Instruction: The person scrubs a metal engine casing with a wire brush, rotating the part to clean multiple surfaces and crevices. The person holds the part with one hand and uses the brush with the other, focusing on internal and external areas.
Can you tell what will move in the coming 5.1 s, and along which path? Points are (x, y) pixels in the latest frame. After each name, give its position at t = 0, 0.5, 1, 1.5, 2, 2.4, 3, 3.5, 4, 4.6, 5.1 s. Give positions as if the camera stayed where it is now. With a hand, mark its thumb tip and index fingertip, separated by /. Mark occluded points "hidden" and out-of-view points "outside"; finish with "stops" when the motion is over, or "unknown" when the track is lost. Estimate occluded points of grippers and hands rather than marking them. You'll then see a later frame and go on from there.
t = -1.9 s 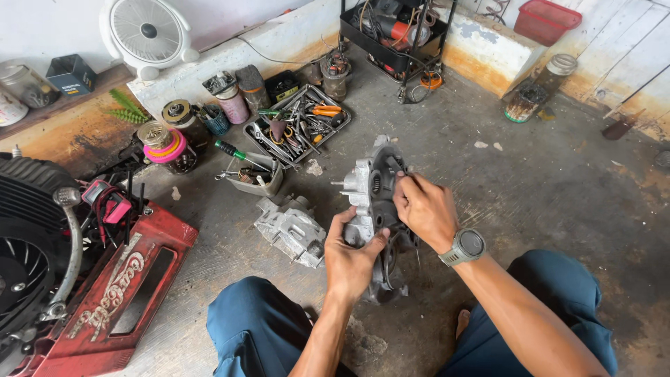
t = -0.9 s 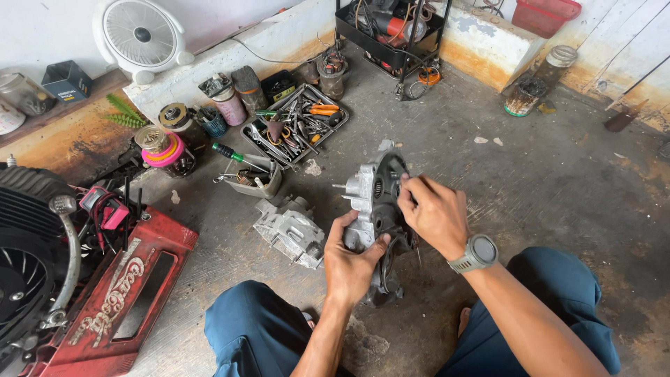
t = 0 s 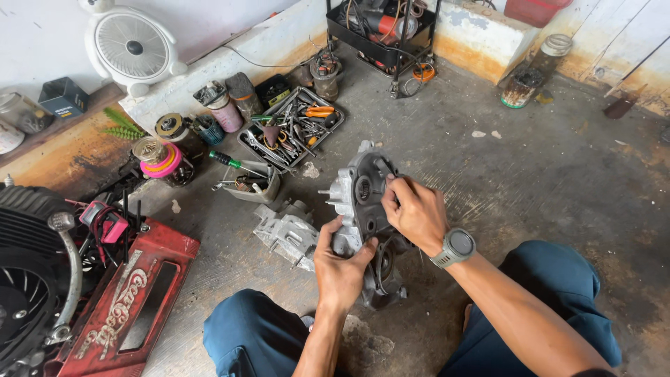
thin dark wire brush: (394, 178) (393, 179) (394, 180) (391, 192) (399, 183) (393, 179) (395, 180) (397, 180) (399, 183) (392, 180) (402, 187)
left hand: (375, 239)/(352, 222) (376, 240)/(351, 222) (378, 241)/(352, 222) (377, 241)/(350, 223) (376, 241)/(349, 222) (372, 243)/(345, 224) (376, 243)/(350, 224) (372, 245)/(348, 224) (364, 242)/(336, 219) stops
right hand: (390, 186)/(397, 203) (391, 192)/(393, 201) (391, 191)/(393, 190) (385, 202)/(390, 207) (398, 189)/(402, 203) (391, 184)/(398, 200) (393, 189)/(396, 198) (396, 191)/(401, 205) (390, 193)/(395, 195) (391, 192)/(400, 208) (401, 191)/(410, 206)

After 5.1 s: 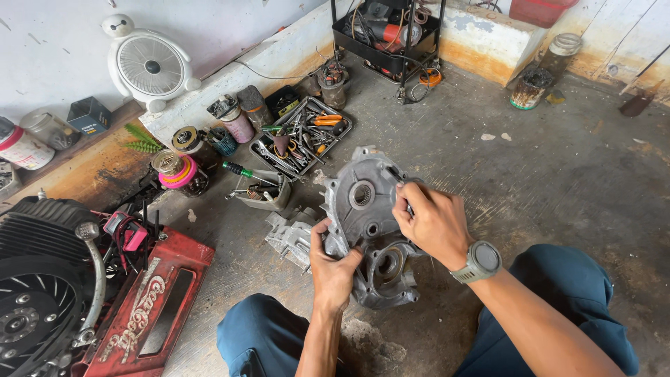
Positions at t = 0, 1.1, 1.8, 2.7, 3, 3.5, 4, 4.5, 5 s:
thin dark wire brush: (403, 193) (398, 189) (405, 198) (423, 203) (419, 199) (425, 203) (426, 202) (411, 203) (395, 218)
left hand: (363, 246)/(338, 222) (353, 250)/(333, 232) (352, 251)/(333, 228) (357, 240)/(336, 230) (358, 243)/(338, 229) (352, 247)/(331, 233) (355, 243)/(335, 231) (361, 245)/(341, 231) (369, 247)/(350, 233)
right hand: (403, 196)/(412, 210) (399, 202)/(402, 206) (397, 200)/(400, 201) (401, 206)/(407, 214) (398, 206)/(402, 213) (404, 202)/(410, 214) (403, 205)/(402, 211) (398, 213)/(402, 222) (377, 217)/(383, 228)

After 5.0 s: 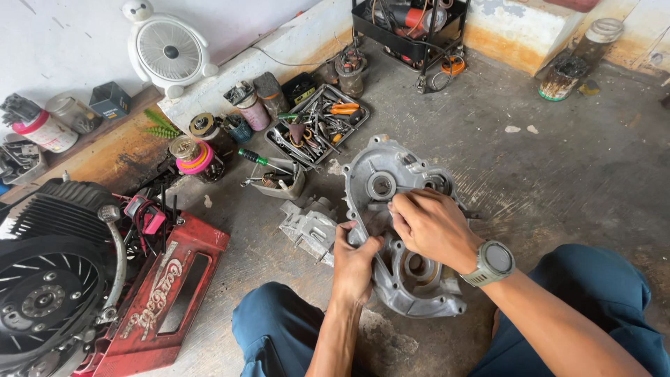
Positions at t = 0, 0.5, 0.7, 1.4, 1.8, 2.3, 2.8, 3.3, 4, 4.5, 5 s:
gray metal engine casing: (398, 224) (390, 221) (389, 221) (388, 216) (385, 216) (377, 211) (375, 211) (379, 211) stops
thin dark wire brush: (417, 210) (406, 192) (392, 216) (425, 206) (433, 196) (431, 209) (428, 206) (425, 211) (437, 205) (429, 207) (428, 208)
left hand: (387, 240)/(368, 224) (378, 236)/(356, 220) (378, 239)/(357, 222) (375, 240)/(355, 218) (370, 241)/(352, 220) (361, 244)/(341, 221) (370, 233)/(338, 215) stops
right hand: (397, 209)/(403, 220) (402, 197)/(410, 206) (383, 216)/(389, 222) (406, 211)/(411, 220) (415, 202)/(415, 205) (417, 216)/(417, 223) (409, 217)/(405, 222) (403, 221)/(398, 225) (412, 220)/(411, 224) (401, 219)/(399, 220) (402, 218)/(397, 223)

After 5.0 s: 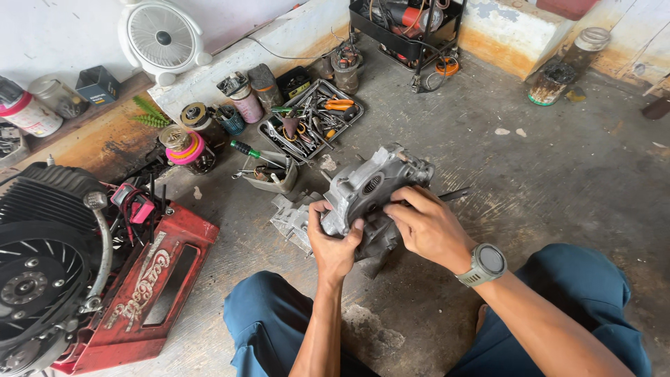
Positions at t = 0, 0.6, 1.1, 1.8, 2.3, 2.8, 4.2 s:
thin dark wire brush: (419, 203) (418, 219) (418, 206) (419, 216) (421, 206) (423, 205) (424, 213)

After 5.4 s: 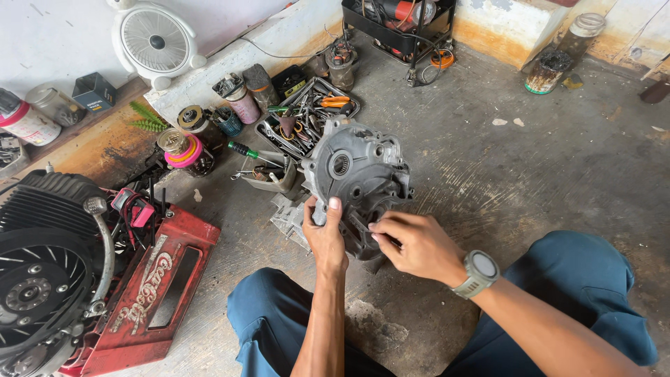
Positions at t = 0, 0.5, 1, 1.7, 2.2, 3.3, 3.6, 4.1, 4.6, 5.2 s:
thin dark wire brush: (380, 231) (369, 243) (365, 228) (361, 239) (381, 196) (403, 192) (406, 193) (426, 180) (424, 181) (417, 185)
left hand: (339, 197)/(328, 194) (334, 196)/(328, 194) (331, 196)/(323, 194) (331, 196)/(325, 195) (334, 200)/(324, 196) (328, 202)/(326, 196) (322, 201)/(318, 193) (325, 205)/(321, 197) (327, 206)/(323, 200) (322, 204)/(322, 198)
right hand: (379, 237)/(374, 238) (366, 241)/(366, 249) (362, 229)/(366, 240) (366, 246)/(361, 248) (376, 207)/(371, 205) (392, 199)/(384, 199) (395, 204)/(385, 204) (418, 187)/(412, 188) (423, 189)/(413, 196) (412, 194)/(395, 191)

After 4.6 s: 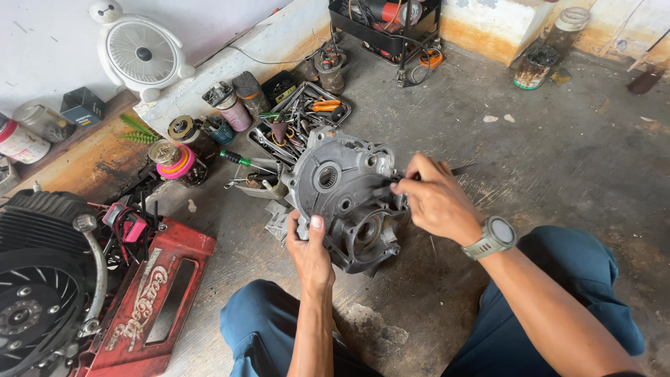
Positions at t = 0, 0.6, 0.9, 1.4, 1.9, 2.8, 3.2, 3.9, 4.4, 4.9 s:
thin dark wire brush: (414, 184) (406, 189) (403, 184) (399, 189) (386, 190) (404, 187) (425, 172) (411, 185) stops
left hand: (318, 214)/(314, 208) (313, 213)/(312, 206) (307, 213)/(304, 210) (308, 213)/(309, 215) (312, 209)/(327, 207) (309, 217)/(314, 219) (301, 207)/(318, 209) (312, 216)/(295, 215) (314, 221)/(307, 211) (320, 223)/(310, 215)
right hand: (413, 193)/(403, 201) (401, 198)/(385, 196) (409, 191)/(403, 192) (394, 195)/(389, 199) (378, 201)/(376, 207) (399, 194)/(399, 194) (424, 172)/(422, 172) (404, 193)/(403, 195) (405, 194)/(404, 202) (404, 190)/(403, 195)

